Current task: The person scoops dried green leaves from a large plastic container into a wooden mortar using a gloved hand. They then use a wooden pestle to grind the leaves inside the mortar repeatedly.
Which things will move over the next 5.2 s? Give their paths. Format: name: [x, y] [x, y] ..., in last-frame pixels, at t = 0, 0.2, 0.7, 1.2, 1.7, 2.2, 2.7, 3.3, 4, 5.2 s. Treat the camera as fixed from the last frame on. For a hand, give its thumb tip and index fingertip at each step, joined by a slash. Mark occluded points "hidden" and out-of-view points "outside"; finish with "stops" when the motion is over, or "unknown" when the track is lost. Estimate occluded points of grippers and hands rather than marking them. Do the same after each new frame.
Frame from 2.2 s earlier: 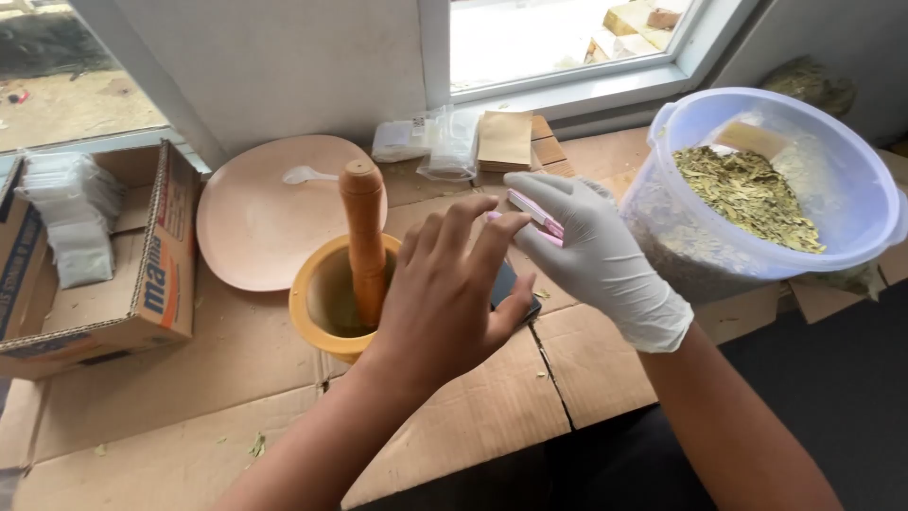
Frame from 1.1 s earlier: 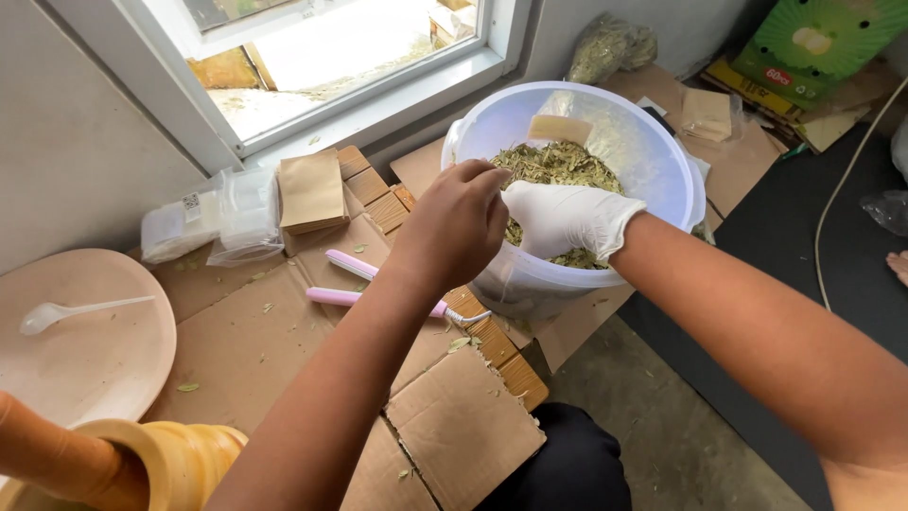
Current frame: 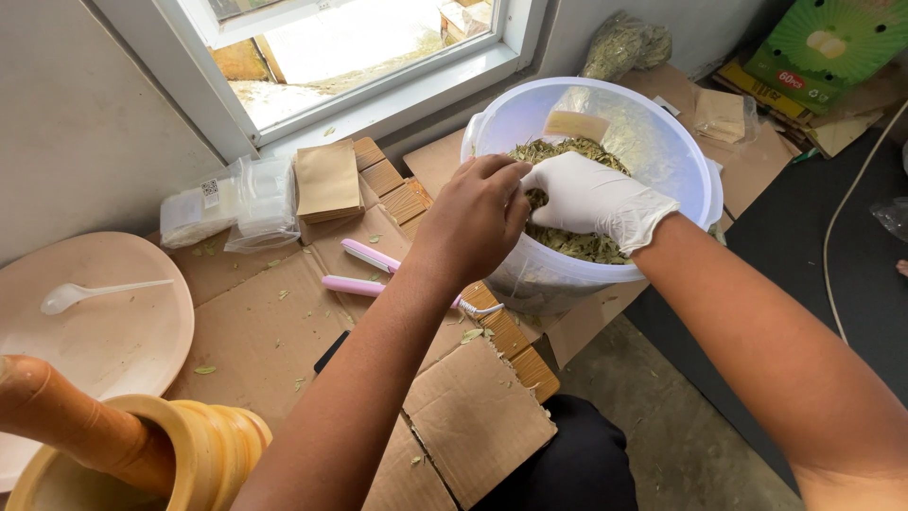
handful of dried green leaves: [536, 199] [536, 188] [537, 175] [536, 171] [546, 156] [540, 137] [425, 183] [170, 366] [145, 423] [169, 494]
left hand: [518, 189]/[525, 172] [518, 186]/[524, 172] [528, 185]/[528, 149] [528, 186]/[528, 145] [533, 176]/[514, 126] [470, 125]/[473, 110] [374, 172]/[426, 145] [94, 414]/[115, 335] outside/[25, 409] outside
right hand: [538, 214]/[519, 197] [531, 203]/[512, 184] [523, 189]/[501, 174] [523, 185]/[496, 170] [526, 159]/[517, 147] [518, 134]/[497, 122] [401, 177]/[382, 154] [98, 383]/[65, 363] [106, 462]/[60, 460] outside

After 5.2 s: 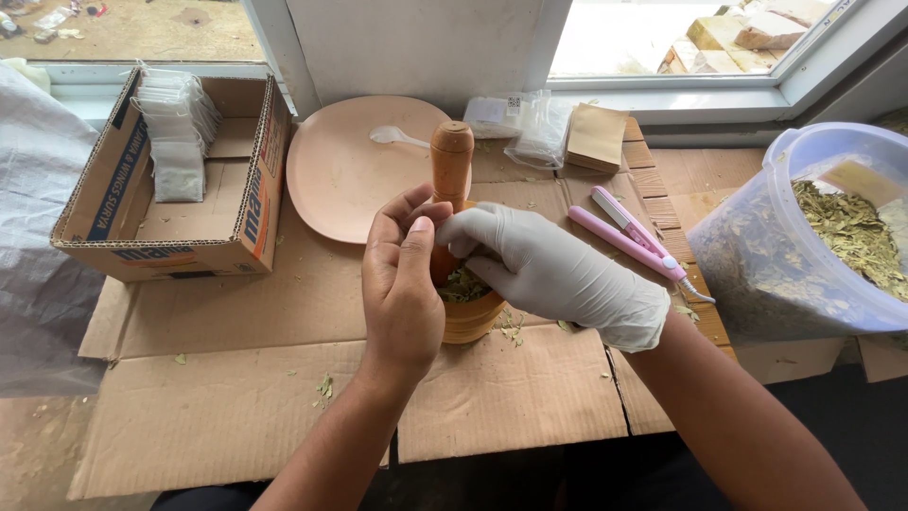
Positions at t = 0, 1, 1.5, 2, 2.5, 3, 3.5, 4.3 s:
left hand: [421, 227]/[430, 191] [459, 199]/[465, 205] [562, 207]/[566, 154] [792, 219]/[811, 164] [811, 218]/[842, 181] [810, 211]/[841, 179] [805, 216]/[835, 180] [799, 210]/[815, 174]
right hand: [457, 267]/[438, 252] [471, 246]/[448, 218] [563, 216]/[551, 155] [817, 186]/[814, 143] [775, 231]/[762, 222] [754, 249]/[746, 237] [742, 254]/[736, 239] [775, 206]/[767, 188]

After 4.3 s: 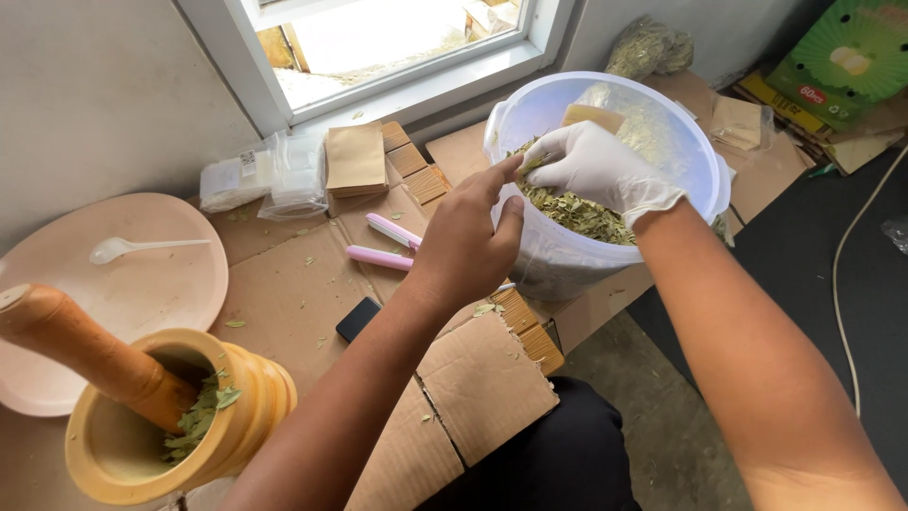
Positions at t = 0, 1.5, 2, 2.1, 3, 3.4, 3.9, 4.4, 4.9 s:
wooden pestle: [108, 363] [108, 363] [108, 363] [108, 363] [109, 375] [33, 388] [115, 370] [116, 364] [132, 376]
wooden mortar: [176, 413] [176, 413] [176, 413] [164, 435] [194, 411] [194, 412] [206, 407] stops
handful of dried green leaves: [533, 166] [188, 400] [119, 472] hidden hidden hidden hidden hidden hidden
left hand: [514, 200]/[520, 156] [20, 457]/[69, 360] outside [191, 507]/outside [222, 481]/[64, 406] [216, 484]/[65, 403] [235, 471]/[100, 412] [239, 464]/[99, 414] [243, 464]/[82, 404]
right hand: [528, 181]/[518, 163] [197, 417]/[144, 417] [71, 412]/[39, 387] [29, 400]/[40, 316] outside outside outside outside [18, 374]/[7, 377]

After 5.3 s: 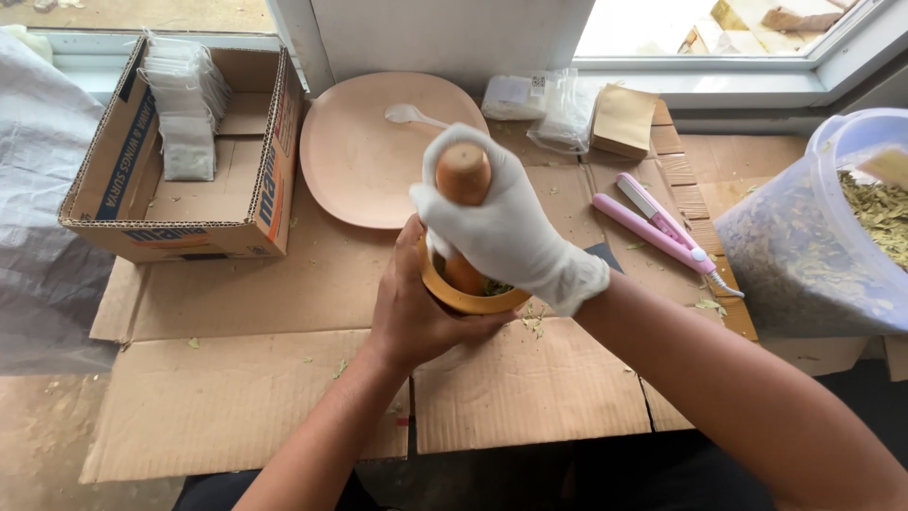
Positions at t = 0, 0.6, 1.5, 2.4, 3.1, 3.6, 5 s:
wooden pestle: [463, 227] [471, 200] [449, 238] [464, 194] [444, 238] [520, 202] [500, 225]
left hand: [522, 316]/[431, 205] [510, 317]/[429, 209] [511, 316]/[440, 224] [511, 314]/[435, 214] [506, 317]/[425, 216] [512, 320]/[436, 217] [504, 318]/[432, 221]
right hand: [417, 199]/[424, 189] [434, 160]/[442, 148] [422, 231]/[415, 222] [432, 145]/[445, 141] [416, 241]/[404, 228] [477, 177]/[490, 183] [454, 171]/[465, 171]

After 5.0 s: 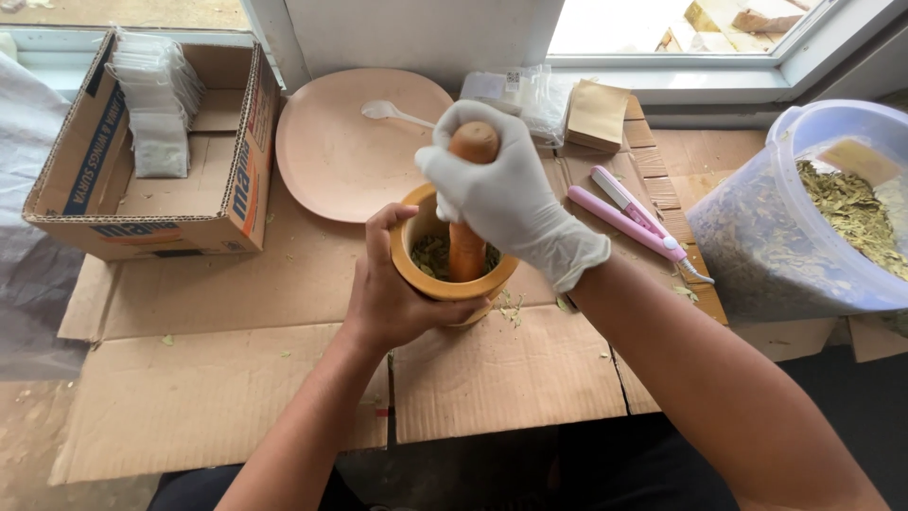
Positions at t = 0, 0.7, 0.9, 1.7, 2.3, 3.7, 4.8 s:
wooden pestle: [470, 210] [455, 195] [460, 203] [456, 208] [453, 195] [453, 188] [436, 193]
right hand: [424, 158]/[434, 157] [416, 136]/[433, 144] [422, 149]/[438, 142] [414, 168]/[428, 169] [412, 145]/[431, 151] [412, 169]/[426, 168] [391, 133]/[418, 139]

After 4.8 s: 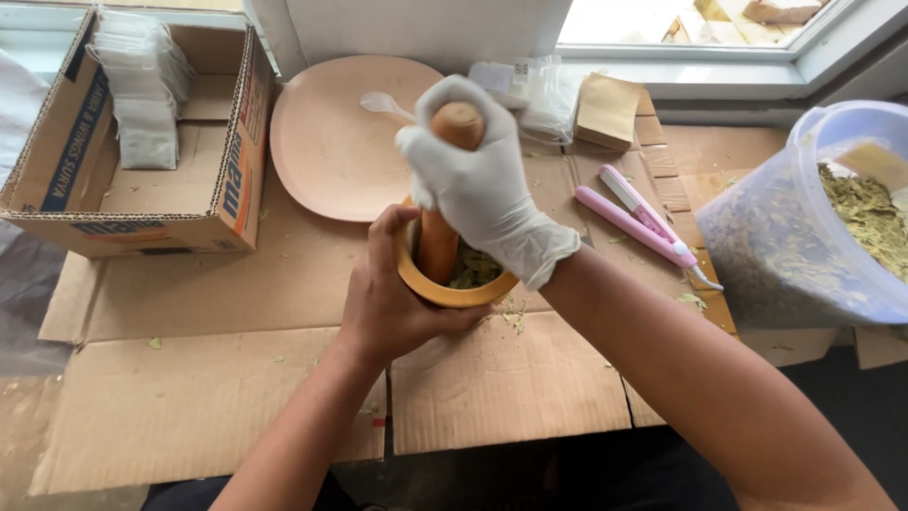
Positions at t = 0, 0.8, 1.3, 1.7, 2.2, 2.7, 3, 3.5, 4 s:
wooden pestle: [445, 199] [468, 218] [460, 190] [475, 200] [449, 209] [459, 209] [438, 224] [492, 196] [433, 192]
left hand: [484, 309]/[415, 215] [488, 312]/[416, 215] [488, 311]/[420, 211] [487, 312]/[416, 211] [484, 313]/[407, 204] [484, 315]/[417, 210] [484, 313]/[411, 213] [492, 322]/[400, 205] [495, 312]/[406, 198]
right hand: [399, 132]/[428, 139] [430, 158]/[462, 171] [420, 117]/[446, 123] [434, 140]/[454, 135] [408, 178]/[431, 183] [407, 160]/[435, 167] [395, 222]/[413, 228] [490, 100]/[516, 114] [399, 177]/[414, 178]

